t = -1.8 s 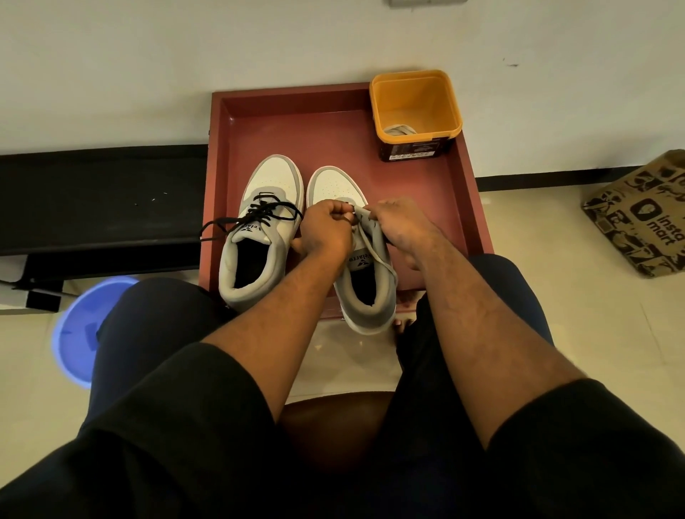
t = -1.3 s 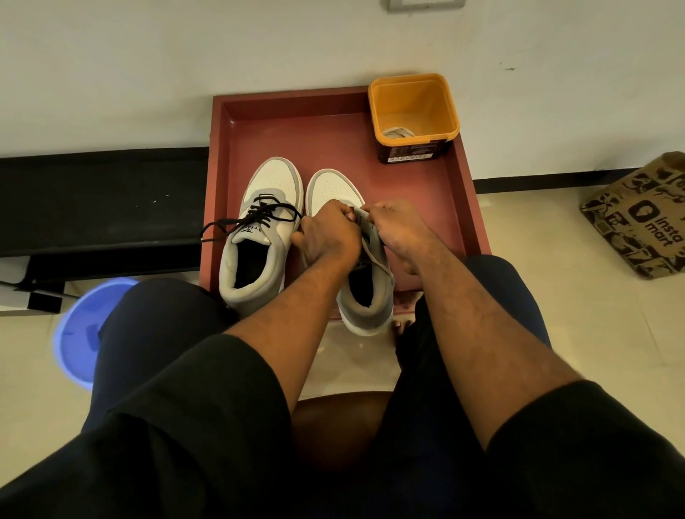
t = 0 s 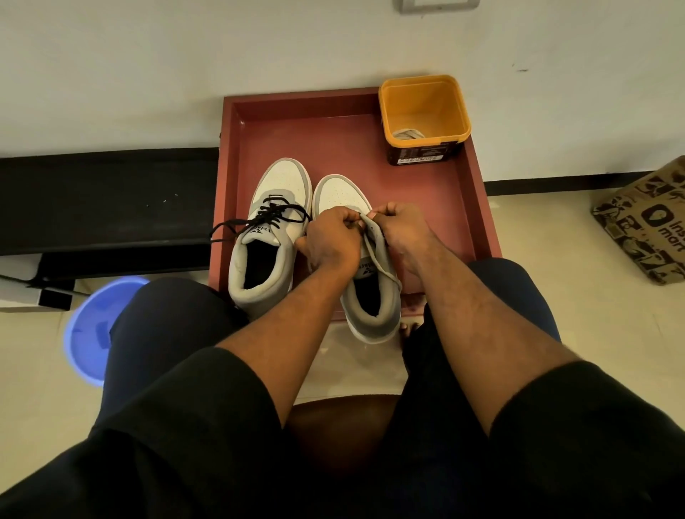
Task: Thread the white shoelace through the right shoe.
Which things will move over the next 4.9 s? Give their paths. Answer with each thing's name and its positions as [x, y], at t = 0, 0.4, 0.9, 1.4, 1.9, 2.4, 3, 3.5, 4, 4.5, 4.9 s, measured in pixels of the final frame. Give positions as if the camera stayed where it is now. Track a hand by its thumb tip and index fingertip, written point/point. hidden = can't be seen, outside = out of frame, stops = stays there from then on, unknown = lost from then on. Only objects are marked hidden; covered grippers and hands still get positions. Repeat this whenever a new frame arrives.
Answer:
white and grey sneaker with white lace: [363, 261] [361, 257] [358, 258] [357, 260] [365, 263] [350, 269] [350, 269] [350, 269] [350, 269] [355, 269] [359, 274]
white shoelace: [367, 238] [379, 216] [381, 210] [371, 222] [358, 227] [344, 254] [351, 237] [355, 245] [345, 228] [350, 228] [354, 233]
left hand: [356, 220]/[361, 216] [351, 225]/[346, 202] [340, 225]/[333, 201] [337, 231]/[346, 224] [368, 242]/[372, 258] [328, 243]/[329, 273] [309, 251]/[311, 265] [321, 267]/[324, 268] [335, 233]/[323, 246] [335, 265]/[357, 244] [339, 275]/[357, 242]
right hand: [369, 219]/[365, 220] [462, 151]/[458, 148] [478, 156]/[467, 152] [391, 218]/[405, 187] [376, 236]/[377, 214] [346, 247]/[329, 218] [384, 226]/[379, 212] [374, 250]/[371, 218] [358, 222]/[352, 220] [355, 231]/[353, 227] [356, 229]/[350, 238]

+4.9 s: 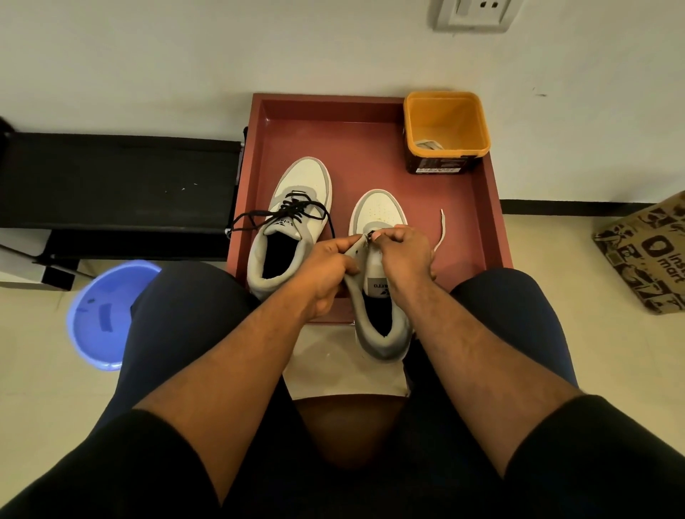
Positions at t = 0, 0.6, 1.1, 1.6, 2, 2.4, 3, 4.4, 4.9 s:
white shoelace: [372, 234] [366, 238] [373, 244] [361, 240] [366, 236] [376, 233] [373, 231] [365, 219] [367, 221]
left hand: [356, 274]/[377, 243] [350, 246]/[357, 241] [341, 237]/[350, 238] [255, 182]/[228, 155] [321, 215]/[330, 216] [345, 236]/[356, 205] [371, 249]/[364, 219] [350, 195]/[353, 179] [388, 194]/[380, 177]
right hand: [374, 231]/[369, 239] [357, 238]/[354, 235] [369, 249]/[370, 232] [388, 250]/[400, 217] [395, 241]/[404, 221] [407, 240]/[402, 232] [386, 236]/[393, 214] [345, 252]/[338, 227] [351, 234]/[351, 214]

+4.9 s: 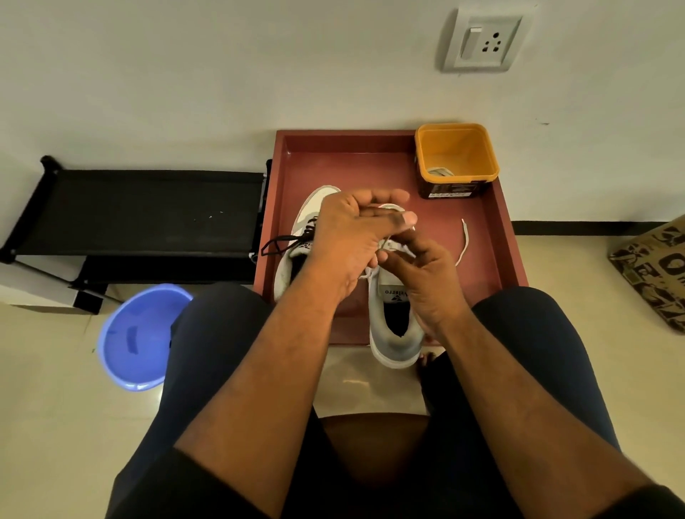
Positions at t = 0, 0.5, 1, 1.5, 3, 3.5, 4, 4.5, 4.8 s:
white and grey sneaker with white lace: [392, 287] [392, 287] [392, 287] [392, 287] [403, 284] [400, 283] [399, 282] [395, 280] [393, 272]
white shoelace: [390, 242] [403, 253] [414, 245] [406, 247] [405, 250] [407, 247] [409, 253] [404, 248] [412, 241]
left hand: [409, 217]/[400, 202] [400, 250]/[402, 252] [409, 251]/[413, 239] [385, 236]/[386, 235] [403, 250]/[399, 252] [392, 265]/[390, 232] [369, 274]/[381, 226] [368, 273]/[377, 225] [363, 270]/[370, 221]
right hand: [375, 254]/[374, 236] [410, 255]/[400, 261] [420, 235]/[424, 243] [417, 224]/[418, 244] [415, 265]/[407, 260] [425, 239]/[419, 240] [420, 251]/[418, 264] [422, 252]/[418, 242] [440, 237]/[433, 240]

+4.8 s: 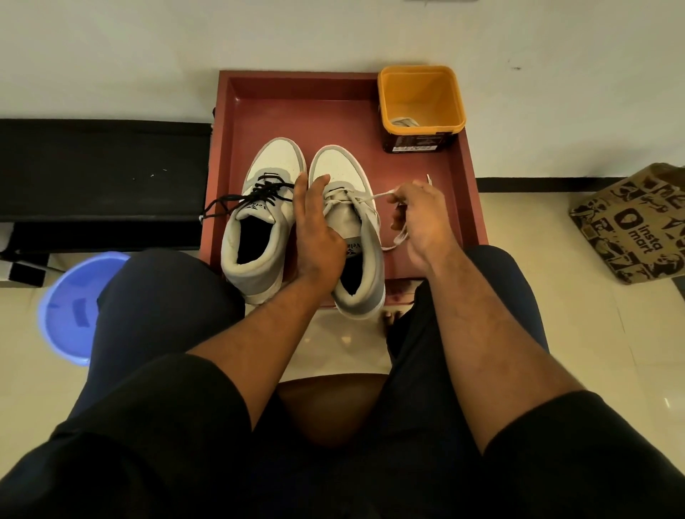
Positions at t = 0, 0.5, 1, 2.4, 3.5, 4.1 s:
white and grey sneaker with white lace: [350, 233] [347, 239] [344, 245] [344, 245] [343, 239] [352, 251]
white shoelace: [369, 199] [358, 207] [376, 208] [343, 226] [340, 205] [347, 213]
left hand: [318, 231]/[324, 178] [336, 238]/[328, 188] [350, 217]/[354, 198] [324, 230]/[319, 198] [323, 221]/[330, 209] [326, 236]/[342, 220]
right hand: [399, 194]/[391, 198] [384, 226]/[376, 229] [386, 188]/[373, 168] [345, 226]/[332, 219] [354, 206]/[349, 205] [347, 213]/[344, 214]

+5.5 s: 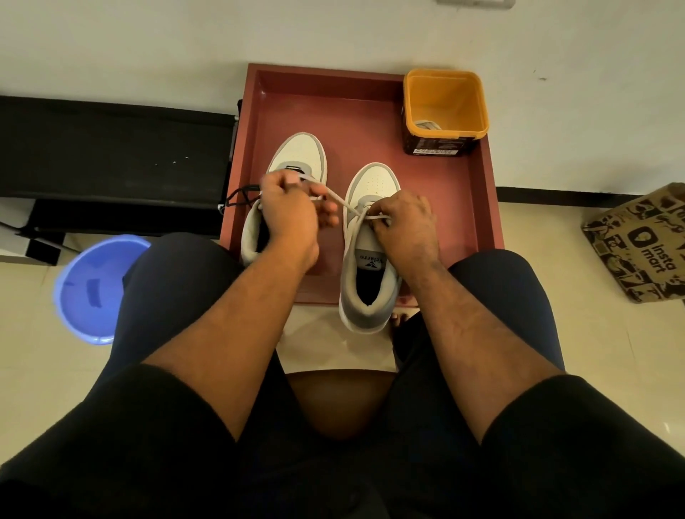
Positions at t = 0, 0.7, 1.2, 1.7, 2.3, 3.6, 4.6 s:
white shoelace: [353, 210] [367, 212] [368, 213] [365, 213] [367, 210] [368, 206] [362, 182]
left hand: [289, 186]/[299, 176] [337, 209]/[342, 210] [344, 221]/[351, 211] [363, 214]/[353, 211] [328, 209]/[335, 213] [344, 228]/[348, 212] [355, 170]/[362, 172]
right hand: [375, 216]/[369, 208] [389, 229]/[402, 188] [387, 221]/[385, 211] [391, 221]/[380, 220] [414, 209]/[408, 202] [397, 220]/[385, 214] [407, 190]/[391, 170]

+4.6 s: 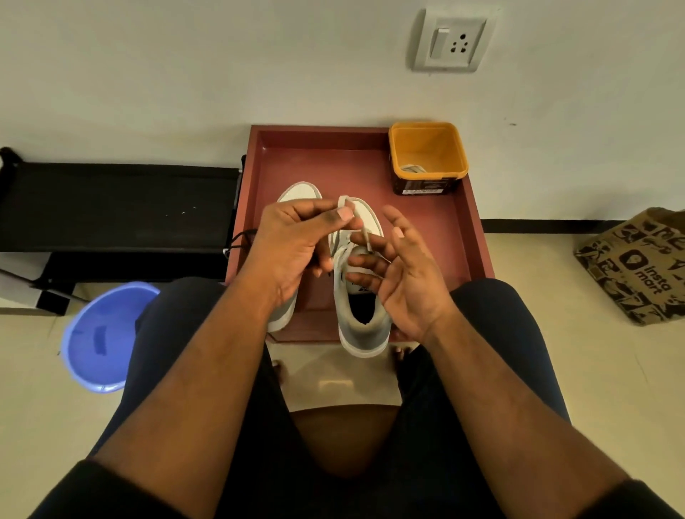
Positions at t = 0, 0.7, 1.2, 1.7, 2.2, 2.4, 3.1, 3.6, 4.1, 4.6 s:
white shoelace: [353, 223] [366, 244] [363, 237] [365, 242] [366, 241] [365, 241] [380, 242] [377, 251] [380, 257] [373, 246]
left hand: [346, 213]/[353, 214] [365, 250]/[368, 226] [354, 231]/[356, 228] [366, 246]/[370, 251] [374, 244]/[379, 253] [372, 245]/[379, 254] [350, 254]/[363, 227] [333, 260]/[352, 226] [337, 257]/[347, 219] [344, 237]/[342, 224]
right hand: [395, 228]/[379, 211] [371, 242]/[369, 249] [381, 231]/[381, 235] [386, 246]/[376, 256] [380, 244]/[374, 257] [382, 243]/[375, 257] [411, 219]/[404, 219] [388, 257]/[393, 269] [400, 255]/[409, 245] [405, 234]/[404, 221]

